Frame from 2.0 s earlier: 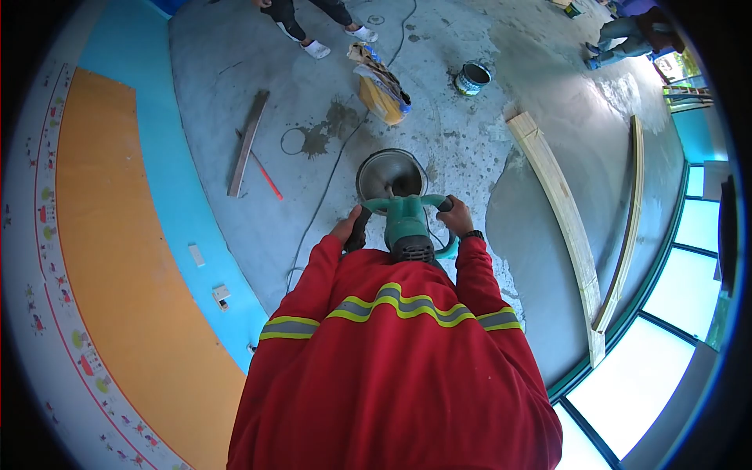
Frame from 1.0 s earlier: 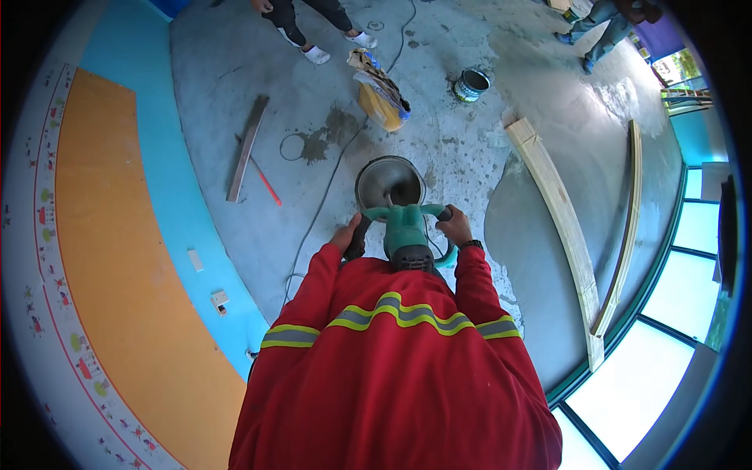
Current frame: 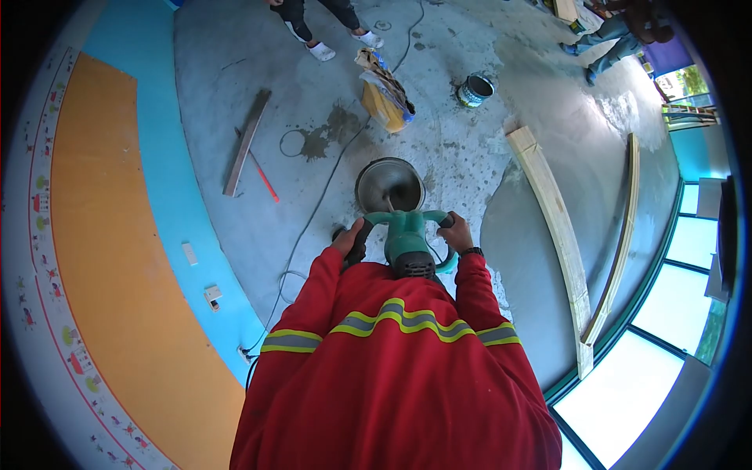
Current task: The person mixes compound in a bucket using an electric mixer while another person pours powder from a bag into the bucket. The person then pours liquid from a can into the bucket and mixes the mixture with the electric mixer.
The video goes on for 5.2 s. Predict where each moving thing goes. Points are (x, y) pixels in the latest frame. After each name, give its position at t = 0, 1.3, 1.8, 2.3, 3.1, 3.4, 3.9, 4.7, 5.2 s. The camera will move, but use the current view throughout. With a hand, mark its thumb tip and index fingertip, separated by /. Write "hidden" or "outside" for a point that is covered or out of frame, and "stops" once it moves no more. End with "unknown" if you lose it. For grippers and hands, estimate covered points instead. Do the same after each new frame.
green electric paddle mixer: (408, 240) (410, 227) (404, 218) (406, 224) (399, 223) (406, 228) (408, 229) (407, 236) (404, 237)
left hand: (358, 217)/(363, 240) (363, 211)/(365, 229) (359, 198)/(362, 216) (362, 201)/(369, 217) (348, 201)/(361, 220) (360, 205)/(364, 228) (365, 205)/(365, 225) (362, 210)/(362, 229) (356, 216)/(358, 234)
right hand: (439, 231)/(444, 221) (438, 211)/(444, 215) (436, 200)/(440, 204) (435, 217)/(441, 205) (441, 220)/(445, 205) (438, 221)/(444, 209) (443, 225)/(446, 216) (440, 230)/(445, 219) (438, 229)/(443, 218)

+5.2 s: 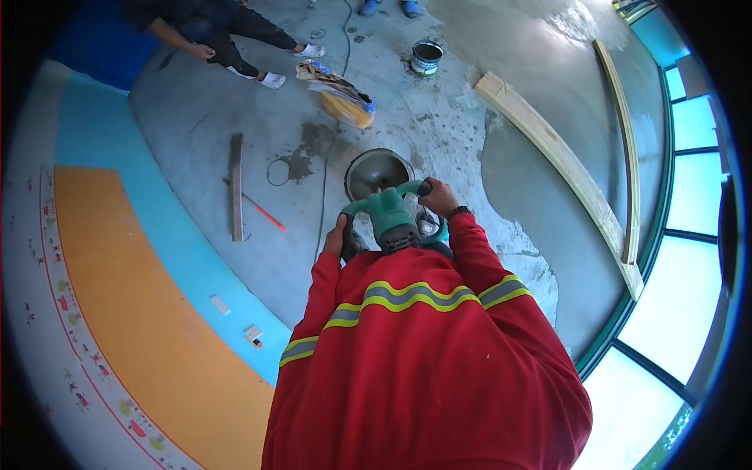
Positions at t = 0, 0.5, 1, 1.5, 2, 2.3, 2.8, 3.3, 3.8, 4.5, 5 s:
green electric paddle mixer: (392, 219) (392, 222) (395, 222) (390, 228) (388, 239) (384, 247) (397, 246) (386, 235) (390, 239) (403, 251) (389, 229)
left hand: (340, 215)/(351, 232) (339, 222)/(353, 237) (345, 216)/(354, 232) (342, 216)/(347, 231) (342, 223)/(346, 237) (338, 223)/(343, 240) (338, 219)/(345, 239) (330, 212)/(336, 228) (340, 220)/(345, 231) (323, 236)/(329, 233) (332, 218)/(336, 220)
right hand: (421, 199)/(424, 187) (420, 202)/(422, 189) (425, 204)/(428, 193) (421, 213)/(425, 202) (425, 226)/(428, 215) (425, 229)/(431, 218) (447, 221)/(449, 207) (429, 212)/(432, 204) (430, 217)/(434, 209) (450, 210)/(452, 196) (431, 208)/(433, 198)

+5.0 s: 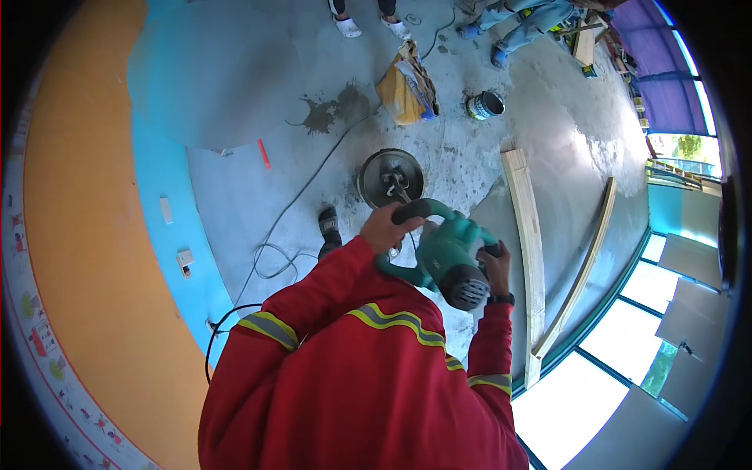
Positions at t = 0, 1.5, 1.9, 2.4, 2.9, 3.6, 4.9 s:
green electric paddle mixer: (448, 253) (435, 250) (419, 237) (424, 237) (427, 233) (430, 238) (430, 240)
left hand: (421, 220)/(411, 219) (412, 226)/(399, 235) (390, 217)/(383, 228) (398, 213)/(387, 225) (404, 207)/(392, 219) (410, 211)/(396, 221) (407, 214)/(394, 225)
right hand: (480, 252)/(483, 245) (460, 253)/(463, 245) (447, 238)/(451, 229) (452, 240)/(456, 232) (451, 238)/(457, 230) (454, 246)/(458, 239) (454, 247)/(459, 239)

